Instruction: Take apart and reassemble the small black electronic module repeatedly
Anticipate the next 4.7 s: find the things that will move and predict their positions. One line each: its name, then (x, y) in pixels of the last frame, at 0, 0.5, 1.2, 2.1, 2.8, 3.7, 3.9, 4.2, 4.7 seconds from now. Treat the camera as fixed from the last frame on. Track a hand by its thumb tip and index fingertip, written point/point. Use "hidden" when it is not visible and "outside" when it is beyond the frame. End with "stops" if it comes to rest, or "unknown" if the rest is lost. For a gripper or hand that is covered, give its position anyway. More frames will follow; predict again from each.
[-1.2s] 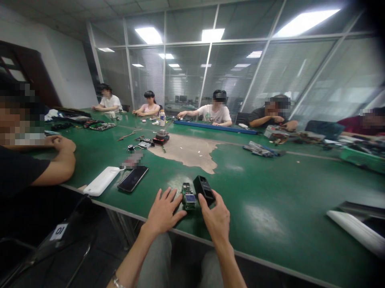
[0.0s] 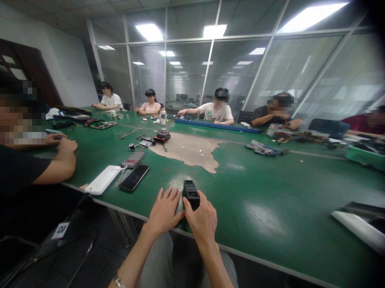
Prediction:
black plastic module casing: (191, 194) (192, 197) (193, 186) (215, 196) (215, 199) (211, 193) (200, 188) (191, 189) (190, 195)
left hand: (186, 211)/(183, 193) (186, 211)/(185, 193) (188, 213)/(185, 194) (192, 215)/(185, 195) (194, 213)/(187, 195) (189, 211)/(186, 196) (189, 212)/(184, 195) (188, 212)/(182, 193) (186, 216)/(181, 192)
right hand: (188, 199)/(197, 192) (186, 203)/(199, 196) (191, 193)/(199, 185) (213, 201)/(222, 196) (209, 205)/(227, 199) (209, 201)/(216, 196) (197, 196)/(205, 190) (188, 195)/(196, 190) (187, 201)/(194, 195)

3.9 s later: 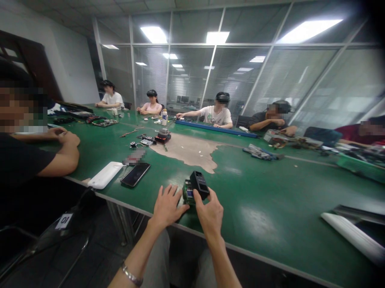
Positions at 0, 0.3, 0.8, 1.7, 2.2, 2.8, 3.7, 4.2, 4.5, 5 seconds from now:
black plastic module casing: (200, 185) (192, 185) (190, 191) (195, 181) (211, 189) (208, 194) (209, 194) (200, 185) (193, 185) (191, 187)
right hand: (197, 191)/(204, 187) (189, 190)/(196, 187) (187, 197)/(194, 191) (192, 189)/(199, 184) (208, 194)/(216, 191) (205, 200)/(218, 198) (206, 199)/(218, 198) (198, 191)/(205, 191) (191, 190)/(200, 189) (189, 192)/(198, 188)

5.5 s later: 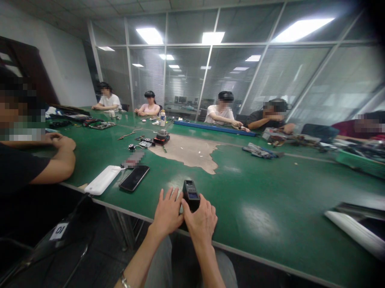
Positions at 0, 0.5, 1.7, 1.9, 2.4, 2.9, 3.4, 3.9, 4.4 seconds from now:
black plastic module casing: (191, 195) (191, 190) (212, 198) (212, 199) (212, 197) (194, 186) (191, 192) (191, 196) (192, 192)
right hand: (186, 200)/(200, 195) (189, 196)/(196, 192) (209, 205)/(219, 202) (208, 205)/(223, 201) (210, 202)/(218, 199) (191, 192)/(198, 189) (188, 198)/(195, 195) (187, 202)/(199, 196) (189, 199)/(195, 194)

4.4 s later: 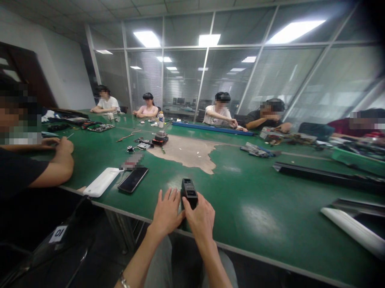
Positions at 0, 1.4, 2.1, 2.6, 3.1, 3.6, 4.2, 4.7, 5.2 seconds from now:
black plastic module casing: (189, 191) (207, 196) (207, 195) (193, 186) (190, 191) (189, 195) (189, 192) (210, 187) (206, 195)
right hand: (187, 199)/(193, 194) (206, 204)/(217, 197) (206, 199)/(214, 198) (191, 190)/(199, 189) (187, 194)/(195, 194) (185, 201)/(196, 197) (187, 198)/(194, 193) (208, 193)/(216, 188) (206, 202)/(214, 198)

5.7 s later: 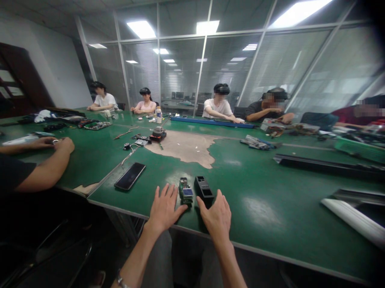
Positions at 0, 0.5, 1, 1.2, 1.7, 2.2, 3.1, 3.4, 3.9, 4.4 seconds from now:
black plastic module casing: (203, 190) (203, 190) (188, 182) (186, 183) (186, 191) (187, 193) (209, 182) (208, 188) stops
right hand: (200, 198)/(219, 191) (202, 196)/(211, 191) (186, 186)/(194, 183) (184, 186)/(192, 184) (183, 196)/(191, 192) (183, 198)/(197, 190) (208, 191)/(215, 185) (207, 195)/(213, 189) (205, 197)/(215, 192) (204, 197)/(219, 189)

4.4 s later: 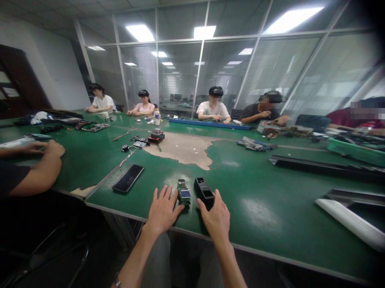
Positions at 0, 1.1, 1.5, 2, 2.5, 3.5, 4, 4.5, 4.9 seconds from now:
black plastic module casing: (204, 192) (183, 188) (183, 192) (183, 192) (190, 178) (204, 191) (205, 192) (204, 192) (187, 182)
right hand: (202, 199)/(217, 191) (181, 194)/(188, 189) (181, 200)/(188, 193) (179, 197)/(187, 193) (188, 186)/(195, 179) (203, 197)/(210, 193) (202, 198)/(219, 192) (202, 197)/(209, 193) (185, 189)/(192, 184)

